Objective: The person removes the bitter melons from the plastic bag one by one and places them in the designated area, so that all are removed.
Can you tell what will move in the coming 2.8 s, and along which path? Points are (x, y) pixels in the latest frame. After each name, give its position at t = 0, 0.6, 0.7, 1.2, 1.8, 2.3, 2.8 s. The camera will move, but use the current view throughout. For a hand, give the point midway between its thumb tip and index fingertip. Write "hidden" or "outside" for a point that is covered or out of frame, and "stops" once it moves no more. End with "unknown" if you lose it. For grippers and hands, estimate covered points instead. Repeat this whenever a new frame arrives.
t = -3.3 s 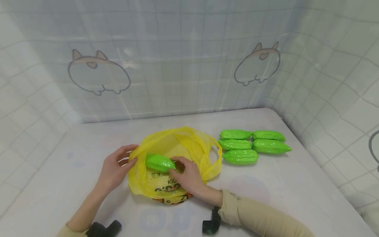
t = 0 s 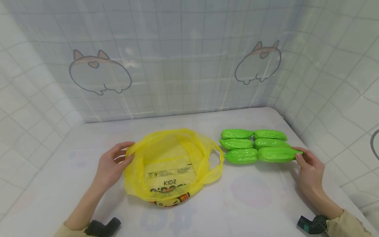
green bitter melon: (278, 155) (280, 156) (278, 157) (277, 157) (280, 162) (279, 164) (277, 162)
right hand: (292, 151) (295, 152) (294, 152) (292, 152) (292, 151) (284, 155) (280, 156)

